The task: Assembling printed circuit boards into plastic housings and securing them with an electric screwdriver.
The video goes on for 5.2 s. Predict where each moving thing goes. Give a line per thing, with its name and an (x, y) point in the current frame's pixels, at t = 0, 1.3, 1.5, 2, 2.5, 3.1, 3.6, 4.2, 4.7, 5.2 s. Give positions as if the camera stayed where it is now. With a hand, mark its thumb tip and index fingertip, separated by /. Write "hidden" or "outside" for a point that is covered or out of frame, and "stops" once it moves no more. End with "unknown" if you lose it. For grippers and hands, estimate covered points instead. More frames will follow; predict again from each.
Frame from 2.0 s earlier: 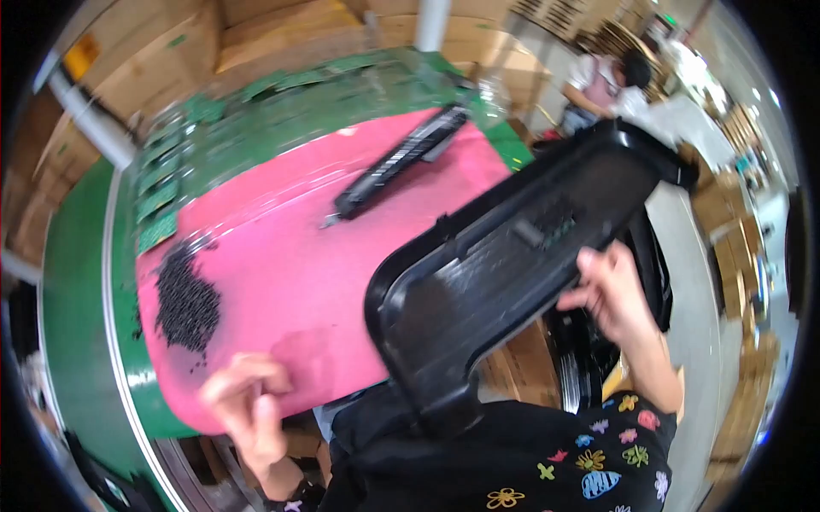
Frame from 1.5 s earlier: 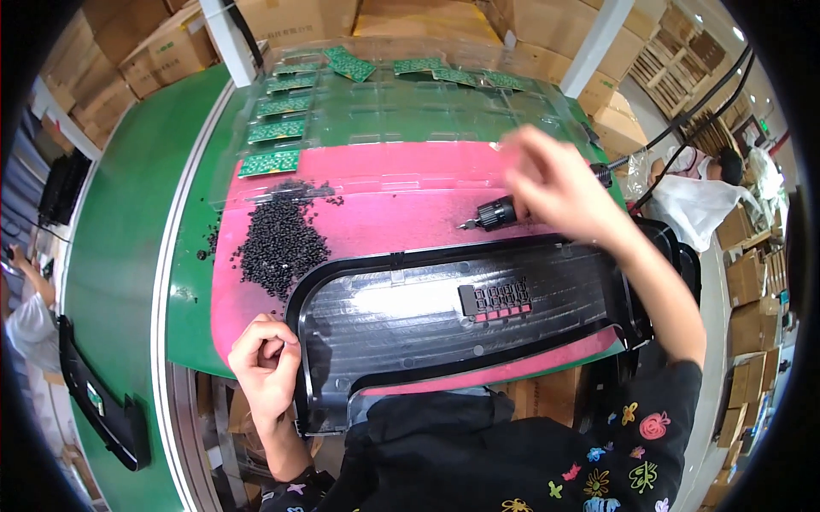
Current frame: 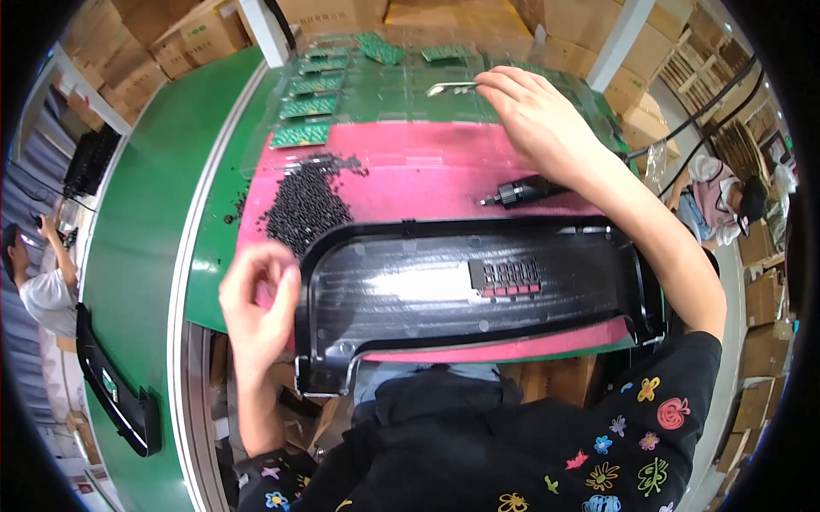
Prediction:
green circuit board: (455, 87) (493, 267) (495, 267) (490, 267) (480, 268) stops
black electric screwdriver: (545, 187) (545, 187) (545, 187) (545, 187) (545, 187) (527, 138) (554, 171) (591, 238) (580, 252) (578, 260)
left hand: (295, 275)/(284, 249) (448, 298)/(460, 249) (450, 296)/(460, 251) (449, 294)/(459, 248) (332, 164)/(330, 154) (358, 168)/(359, 158) (354, 165)/(358, 155) (462, 241)/(473, 229) (471, 254)/(478, 235) (470, 263)/(483, 247)
right hand: (513, 117)/(489, 86) (527, 293)/(532, 246) (528, 295)/(530, 246) (527, 300)/(529, 246) (625, 221)/(642, 180) (565, 106)/(586, 80) (616, 129)/(582, 104) (695, 262)/(682, 207) (679, 321)/(682, 238) (662, 324)/(668, 238)

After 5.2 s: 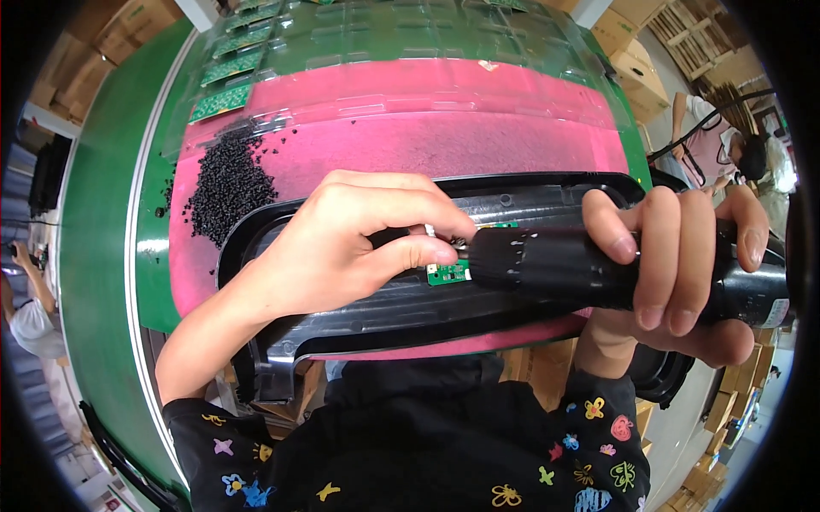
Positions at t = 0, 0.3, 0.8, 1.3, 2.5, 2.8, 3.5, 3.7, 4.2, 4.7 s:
black electric screwdriver: (615, 269) (613, 269) (644, 201) (619, 173) (595, 256) (578, 232) (524, 130) (558, 227) (597, 267) (598, 279)
left hand: (444, 256)/(461, 234) (441, 250)/(447, 230) (441, 289)/(444, 272) (439, 282)/(443, 264) (447, 225)/(444, 213) (425, 180)/(424, 174) (411, 164)/(396, 164) (422, 201)/(416, 188) (436, 255)/(423, 233) (439, 276)/(430, 244)
right hand: (723, 382)/(750, 255) (728, 343)/(731, 239) (708, 206)/(643, 151) (632, 151)/(589, 126) (725, 312)/(687, 215) (673, 241)/(603, 171) (459, 164)/(433, 124) (670, 242)/(585, 154) (728, 369)/(723, 253) (732, 378)/(723, 260)

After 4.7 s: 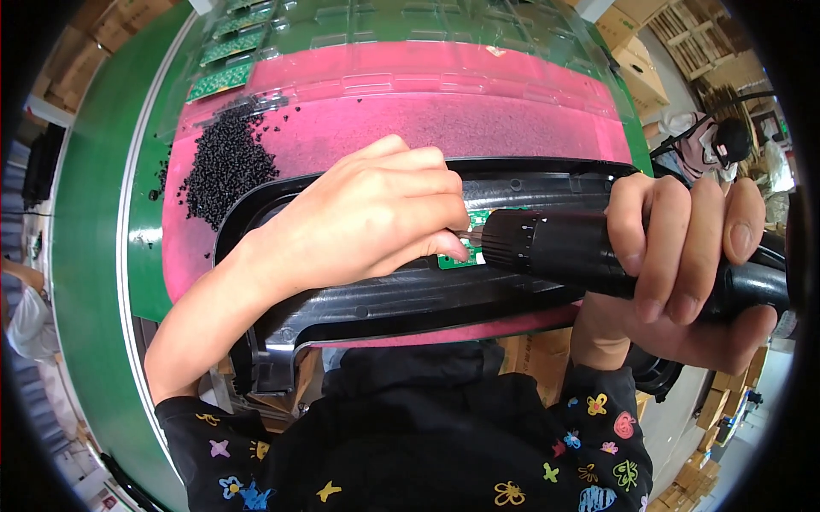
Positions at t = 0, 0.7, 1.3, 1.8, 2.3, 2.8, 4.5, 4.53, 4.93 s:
black plastic housing: (425, 271) (425, 271) (425, 271) (425, 271) (425, 271) (425, 271) (437, 252) (437, 252) (372, 248)
green circuit board: (471, 243) (471, 243) (471, 243) (471, 243) (471, 243) (471, 243) (501, 242) (502, 242) (427, 235)
black electric screwdriver: (628, 260) (623, 272) (609, 262) (591, 262) (588, 241) (637, 256) (605, 109) (599, 105) (565, 111)
left hand: (451, 259)/(443, 226) (444, 244)/(446, 222) (446, 219)/(432, 208) (440, 221)/(437, 207) (433, 229)/(430, 211) (451, 245)/(444, 222) (275, 363)/(277, 371) (274, 363)/(284, 361) (192, 412)/(226, 349)
right hand: (752, 358)/(745, 242) (722, 399)/(734, 269) (670, 375)/(628, 220) (594, 420)/(556, 252) (545, 378)/(510, 225) (761, 336)/(742, 230) (670, 109)/(638, 90) (672, 115)/(640, 93) (753, 178)/(763, 172)

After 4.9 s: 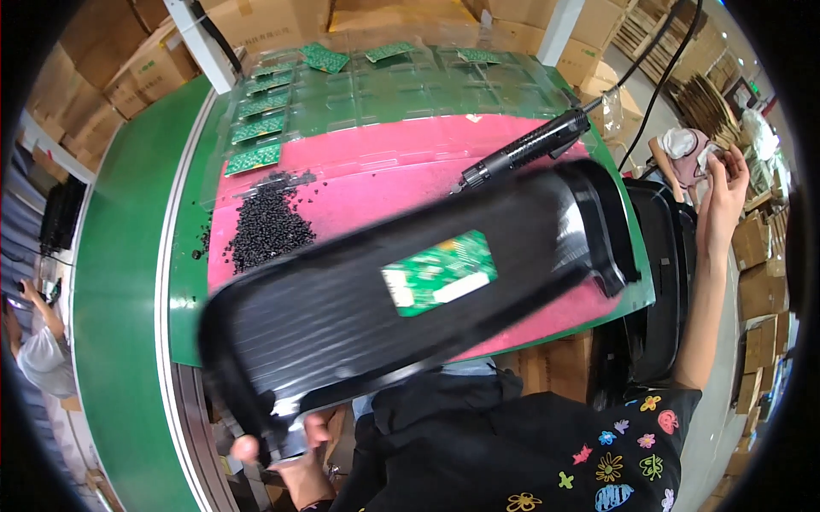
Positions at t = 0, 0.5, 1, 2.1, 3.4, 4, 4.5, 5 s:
black plastic housing: (397, 288) (89, 313) (145, 452) stops
black plastic housing: (664, 282) (667, 271) (688, 266) (467, 293) stops
green circuit board: (439, 273) (300, 365) (149, 448) (149, 448) (149, 448) (149, 448) (149, 448) hidden
green circuit board: (478, 56) (478, 56) (478, 56) (483, 54) (400, 224) (423, 143) (499, 173) (486, 277)
left hand: (236, 441)/(271, 384) (129, 441)/(122, 397) (117, 387)/(121, 355) (287, 321)/(275, 320) (376, 364)/(338, 195) (520, 239)/(420, 46) (556, 255)/(462, 73) (447, 309)/(449, 261)
right hand: (713, 157)/(723, 146) (675, 286)/(692, 282) (716, 278)/(721, 279) (496, 71)/(491, 61) (417, 136)/(370, 163) (496, 208)/(492, 72) (546, 255)/(564, 156) (533, 290)/(523, 245)

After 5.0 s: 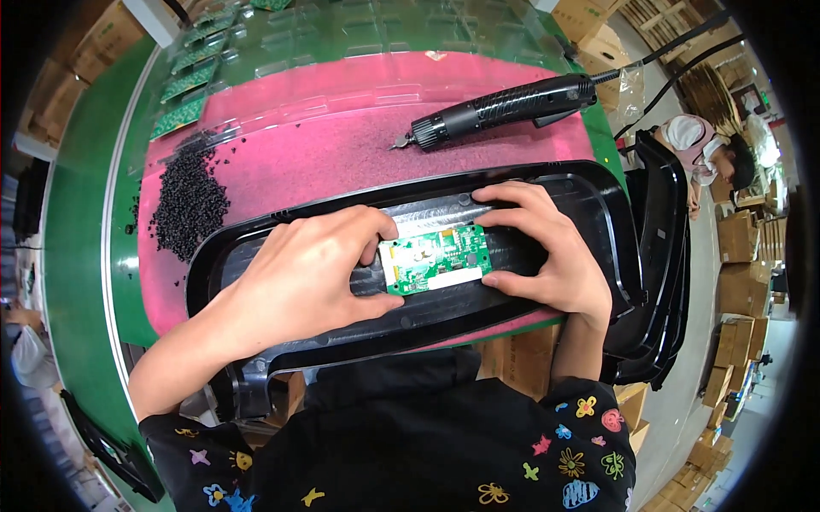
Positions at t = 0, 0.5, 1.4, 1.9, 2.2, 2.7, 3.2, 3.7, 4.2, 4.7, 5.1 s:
black electric screwdriver: (504, 109) (504, 109) (504, 109) (486, 55) (541, 82) (604, 187) (615, 222) (611, 244) (642, 187) (640, 184) (626, 160)
left hand: (384, 297)/(386, 238) (381, 300)/(384, 240) (194, 217)/(198, 184) (200, 211)/(202, 194) (216, 189)/(217, 171) (415, 224)/(418, 202) (404, 238)/(403, 214) (404, 242)/(411, 219) (408, 259)/(396, 246) (396, 293)/(393, 278) (389, 290)/(382, 276)
right hand: (496, 277)/(487, 221) (492, 274)/(483, 220) (602, 133)/(602, 80) (479, 31)/(513, 10) (602, 28)/(552, 2) (738, 186)/(709, 121) (747, 279)/(740, 190) (727, 343)/(736, 240) (672, 198)/(627, 130) (653, 195)/(610, 137) (595, 188)/(554, 133)

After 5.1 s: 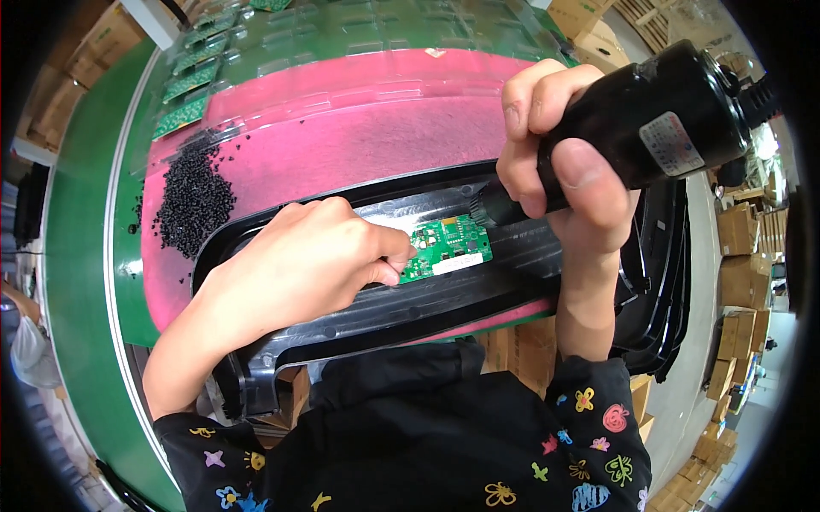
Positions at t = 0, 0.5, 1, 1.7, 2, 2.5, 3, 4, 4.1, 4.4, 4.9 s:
black electric screwdriver: (609, 141) (604, 204) (596, 225) (543, 207) (515, 181) (477, 118) (552, 225) (544, 251) (543, 244) (513, 242) (467, 271)
left hand: (387, 276)/(381, 263) (422, 250)/(412, 233) (429, 249)/(434, 234) (383, 157)/(380, 153) (383, 178)/(386, 164) (378, 192)/(379, 181) (401, 227)/(400, 203) (401, 244)/(396, 220) (404, 234)/(401, 217) (398, 204)/(392, 197) (403, 212)/(389, 201)
right hand: (570, 159)/(533, 115) (731, 197)/(691, 148) (731, 243)/(699, 183) (630, 195)/(564, 125) (523, 175)/(467, 107) (384, 176)/(377, 115) (744, 276)/(692, 166) (722, 299)/(663, 176) (703, 267)/(610, 154) (573, 291)/(496, 181) (439, 438)/(413, 271)

